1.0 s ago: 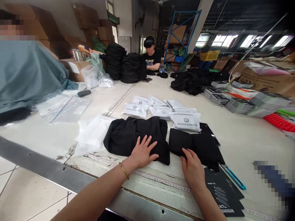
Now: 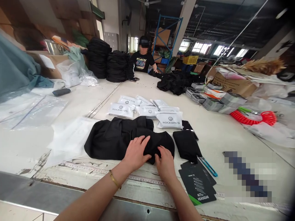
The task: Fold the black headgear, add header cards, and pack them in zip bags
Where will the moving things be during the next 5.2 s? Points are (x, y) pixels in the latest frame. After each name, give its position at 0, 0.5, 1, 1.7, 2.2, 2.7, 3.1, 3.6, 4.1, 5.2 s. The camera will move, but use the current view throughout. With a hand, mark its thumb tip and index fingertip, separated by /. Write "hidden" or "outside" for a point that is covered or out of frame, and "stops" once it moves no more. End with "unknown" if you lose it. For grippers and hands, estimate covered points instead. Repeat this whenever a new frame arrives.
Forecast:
black fabric headgear: (156, 145) (146, 145) (144, 143) (144, 145) (139, 163) (136, 165) (137, 163) (137, 162) (135, 164) (137, 149)
left hand: (149, 154)/(149, 138) (116, 153)/(117, 159) (121, 140)/(123, 128) (120, 138)/(123, 134) unknown
right hand: (159, 154)/(158, 147) (159, 145)/(158, 141) (161, 141)/(159, 132) (164, 140)/(163, 138) (171, 185)/(170, 179) (167, 187)/(169, 187) (155, 177)/(153, 169) (153, 180)/(153, 172) (153, 181)/(153, 173) (167, 145)/(164, 142)

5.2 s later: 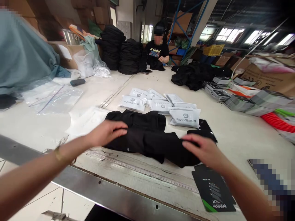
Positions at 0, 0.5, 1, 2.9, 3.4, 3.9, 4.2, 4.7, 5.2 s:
black fabric headgear: (150, 144) (136, 110) (131, 136) (131, 122) (131, 122) (131, 122) (131, 122) (131, 122) hidden
black fabric headgear: (202, 134) (202, 134) (202, 134) (132, 155) (136, 154) (138, 184) (138, 185) (139, 177) (134, 128)
left hand: (126, 132)/(129, 130) (110, 120)/(115, 115) (115, 160)/(121, 152) (118, 182)/(125, 185) (112, 151)/(114, 144) unknown
right hand: (183, 144)/(179, 141) (176, 132)/(174, 126) (173, 161)/(170, 154) (163, 144)/(160, 138) (168, 143)/(164, 136) (201, 219)/(193, 202) (175, 156)/(181, 149) (180, 150)/(182, 145) (150, 135)/(153, 125)

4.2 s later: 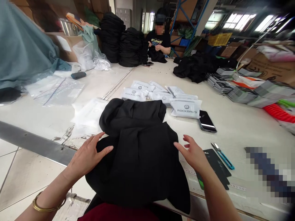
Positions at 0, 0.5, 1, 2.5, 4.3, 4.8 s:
black fabric headgear: (141, 165) (140, 153) (135, 115) (143, 123) stops
left hand: (111, 146)/(106, 133) (107, 135)/(109, 132) (123, 115)/(120, 106) (149, 121)/(147, 112) (149, 118)/(145, 110) (148, 117)/(145, 110)
right hand: (176, 143)/(182, 137) (180, 136)/(183, 132) (152, 124)/(155, 115) (151, 153)/(150, 142) unknown

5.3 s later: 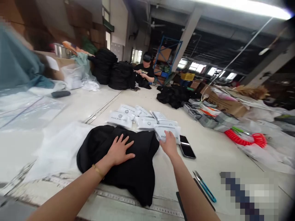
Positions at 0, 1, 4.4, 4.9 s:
frosted ROCKBROS zip bag: (168, 134) (143, 145) hidden (117, 214)
right hand: (163, 139)/(165, 132) (147, 156)/(142, 151) unknown

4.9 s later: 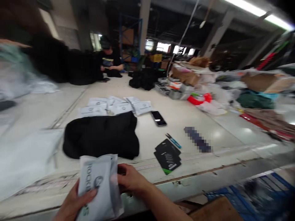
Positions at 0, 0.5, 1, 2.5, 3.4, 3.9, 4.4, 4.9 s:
frosted ROCKBROS zip bag: (99, 186) (100, 184) (105, 176) (37, 148) stops
black and green header card: hidden hidden hidden (123, 168) (109, 173) (146, 165) (162, 156) (162, 155)
black fabric headgear with logo: hidden hidden hidden (111, 164) (119, 189) (117, 175) (116, 176) (114, 177)
right hand: (110, 179)/(109, 172) (103, 183)/(107, 165) (103, 173)/(104, 165) (122, 162)/(124, 159) (127, 161)/(131, 153) (148, 159)/(150, 152) (167, 152)/(166, 141) (131, 165)/(130, 157)

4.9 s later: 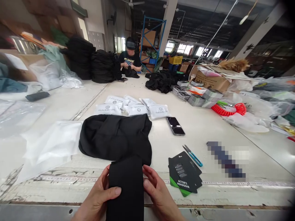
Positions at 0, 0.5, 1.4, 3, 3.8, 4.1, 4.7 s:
black fabric headgear with logo: (126, 187) (131, 180) (113, 174) (113, 189) (117, 137) (118, 139) (121, 140)
left hand: (122, 185)/(120, 164) (111, 173)/(118, 166) (61, 169)/(79, 161) (66, 218)/(79, 211) (84, 148)/(94, 146) (86, 158)/(94, 152) (121, 134)/(122, 124)
right hand: (145, 179)/(143, 166) (144, 174)/(143, 159) (149, 174)/(148, 166) (159, 210)/(152, 199) (149, 159)/(144, 156) (149, 168)/(144, 165) (145, 126)/(147, 122)

